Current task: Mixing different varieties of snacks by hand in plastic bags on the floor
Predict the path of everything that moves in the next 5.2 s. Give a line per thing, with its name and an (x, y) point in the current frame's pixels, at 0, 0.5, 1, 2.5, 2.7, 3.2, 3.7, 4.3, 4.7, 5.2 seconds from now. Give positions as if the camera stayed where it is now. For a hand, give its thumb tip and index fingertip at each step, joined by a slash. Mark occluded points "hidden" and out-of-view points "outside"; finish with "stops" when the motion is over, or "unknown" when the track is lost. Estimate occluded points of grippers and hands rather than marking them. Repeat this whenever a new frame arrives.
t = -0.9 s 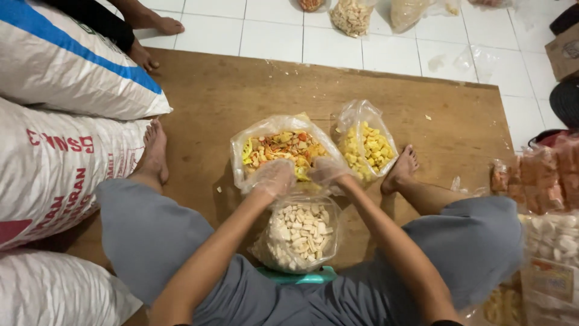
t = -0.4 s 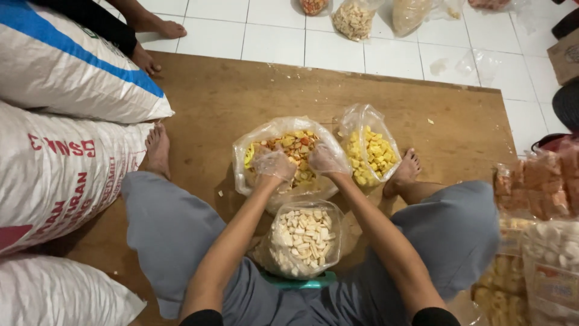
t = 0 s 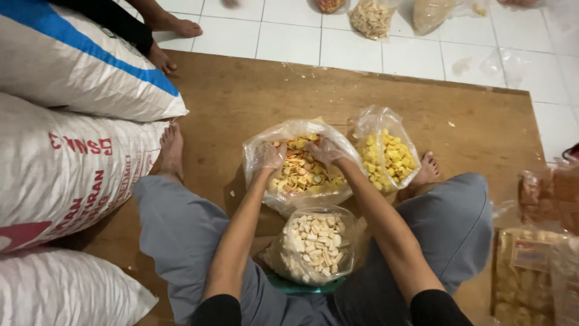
clear plastic bag of mixed colorful snacks: (300, 166) (303, 167) (301, 166) (314, 182) (314, 182) (310, 172) (313, 166) (312, 167) (311, 177) (311, 177)
left hand: (284, 149)/(281, 145) (319, 166)/(318, 161) (287, 179)/(282, 170) (317, 157)/(320, 151) (318, 196)/(327, 185) (303, 172)/(305, 169) (297, 176)/(301, 164) (307, 170)/(304, 164) (314, 166)/(311, 165) (319, 155)/(320, 150)
right hand: (304, 149)/(315, 154) (316, 169)/(323, 159) (313, 167)/(308, 153) (321, 164)/(323, 159) (336, 212)/(330, 209) (316, 159)/(316, 156) (335, 174)/(334, 176) (323, 168)/(321, 164) (312, 170)/(313, 169) (318, 158)/(324, 157)

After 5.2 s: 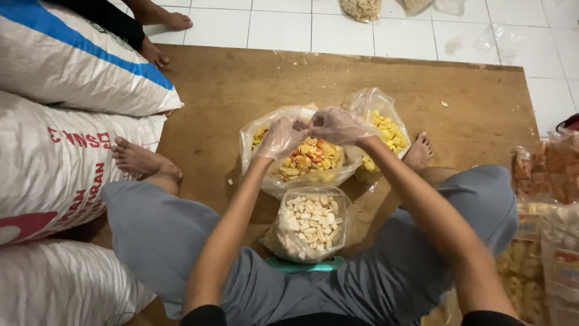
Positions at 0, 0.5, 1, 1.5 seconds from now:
left hand: (308, 133)/(309, 129) (310, 149)/(309, 148) (276, 138)/(283, 141) (281, 168)/(266, 155)
right hand: (308, 138)/(315, 137) (312, 154)/(318, 151) (317, 169)/(314, 165) (284, 190)/(268, 171)

